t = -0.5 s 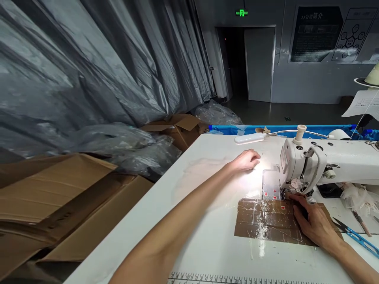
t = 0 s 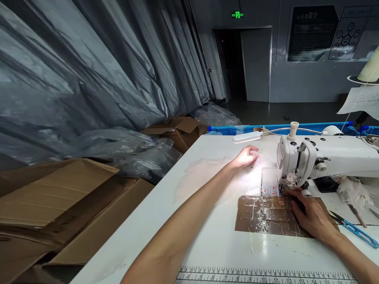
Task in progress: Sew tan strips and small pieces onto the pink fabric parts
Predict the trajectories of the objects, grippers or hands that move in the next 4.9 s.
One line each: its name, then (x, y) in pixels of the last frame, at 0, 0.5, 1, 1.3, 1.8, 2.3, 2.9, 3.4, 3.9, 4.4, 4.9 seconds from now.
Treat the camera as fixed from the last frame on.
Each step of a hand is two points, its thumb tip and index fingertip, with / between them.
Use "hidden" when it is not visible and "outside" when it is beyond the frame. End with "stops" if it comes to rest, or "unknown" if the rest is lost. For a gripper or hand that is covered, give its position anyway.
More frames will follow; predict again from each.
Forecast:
sheer pink fabric piece: hidden hidden (209, 178) (207, 180) (272, 249) (283, 209) (286, 213) (269, 214) (267, 211) stops
left hand: (257, 156)/(259, 152) (236, 159)/(238, 154) (204, 173)/(205, 173) (205, 177)/(204, 177) (273, 253)/(281, 239) (267, 203)/(272, 195) (277, 227)/(277, 213) (265, 210)/(265, 194) (265, 203)/(257, 186) (263, 200)/(255, 185) (265, 207)/(257, 189)
right hand: (295, 201)/(285, 192) (294, 201)/(286, 195) (294, 203)/(287, 193) (294, 203)/(287, 195) (282, 255)/(274, 244) (298, 199)/(307, 203) (289, 205)/(292, 209) (285, 215)/(274, 209) (286, 209)/(276, 203) (289, 204)/(280, 198) (286, 213)/(275, 206)

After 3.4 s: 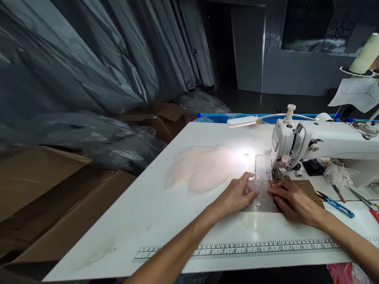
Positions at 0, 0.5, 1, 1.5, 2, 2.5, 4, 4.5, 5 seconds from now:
left hand: (259, 191)/(258, 178) (258, 185)/(250, 170) (257, 183)/(249, 170) (259, 188)/(250, 173) (258, 187)/(249, 173) (258, 177)/(255, 171) (271, 186)/(273, 176) (272, 185)/(273, 175) (272, 192)/(272, 188)
right hand: (277, 195)/(267, 190) (278, 190)/(268, 186) (281, 186)/(272, 181) (278, 193)/(268, 188) (284, 196)/(271, 195) (283, 198)/(271, 197) (283, 192)/(272, 187) stops

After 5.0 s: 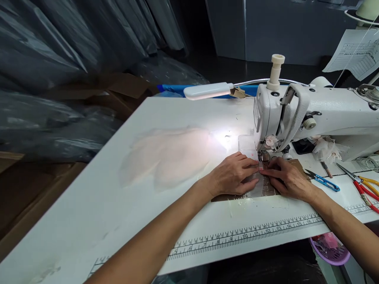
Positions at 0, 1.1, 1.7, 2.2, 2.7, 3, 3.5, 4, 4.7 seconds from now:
sheer pink fabric piece: (255, 177) (251, 163) (257, 167) (258, 169) (258, 170) (258, 170) (258, 170) (255, 167) (253, 166)
left hand: (257, 177)/(258, 172) (250, 143)/(250, 144) (260, 183)/(261, 182) (261, 178)/(260, 179) (260, 180)/(260, 180) (260, 179)/(261, 182) (260, 182)/(261, 183) (256, 189)/(260, 187) (253, 185)/(260, 176)
right hand: (270, 176)/(259, 172) (277, 166)/(265, 163) (276, 168)/(267, 171) (264, 186)/(258, 175) (264, 176)/(261, 174) (269, 170)/(260, 167) (270, 171)/(259, 168) (269, 174)/(259, 170) (267, 172)/(257, 168)

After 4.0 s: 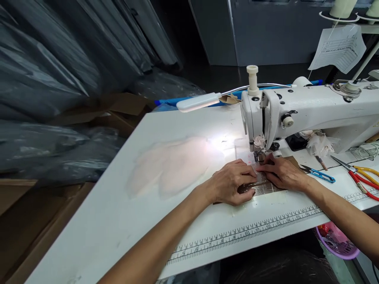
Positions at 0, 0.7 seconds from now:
left hand: (253, 188)/(256, 186) (250, 184)/(256, 176)

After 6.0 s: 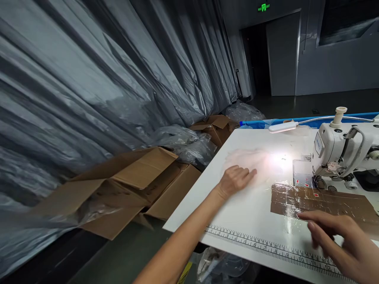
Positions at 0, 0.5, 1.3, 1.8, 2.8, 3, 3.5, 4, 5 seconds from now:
sheer pink fabric piece: (249, 173) (285, 203) (325, 226) (317, 205) (309, 199) (322, 222) (318, 201) (311, 200) (303, 199)
left hand: (251, 172)/(255, 175) (276, 190)/(270, 185) (307, 197)/(311, 183) (310, 193)/(303, 198) (299, 173)/(289, 176) (314, 201)/(301, 201) (298, 184)/(298, 177) (306, 181)/(299, 184) (306, 188)/(292, 177)

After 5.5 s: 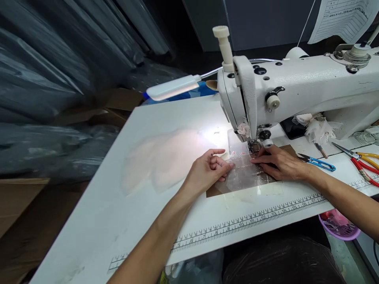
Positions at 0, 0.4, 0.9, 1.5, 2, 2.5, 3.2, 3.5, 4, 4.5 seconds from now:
sheer pink fabric piece: (242, 171) (242, 172) (246, 170) (243, 169) (243, 170) (243, 171) (243, 170) (244, 166) (246, 167) (246, 160)
left hand: (239, 163)/(227, 153) (239, 164)/(227, 153) (248, 168)/(249, 163) (246, 160)/(250, 149) (247, 164)/(250, 148) (248, 164)/(250, 149) (248, 164)/(249, 149) (248, 166)/(250, 163) (247, 168)/(248, 159) (246, 163)/(247, 152)
right hand: (261, 165)/(249, 164) (265, 173)/(252, 176) (265, 173)/(252, 176) (261, 168)/(248, 165) (261, 168)/(248, 164) (260, 167)/(248, 164) (261, 167)/(249, 164) (261, 167)/(248, 164) (260, 167)/(249, 161) (263, 160)/(252, 155)

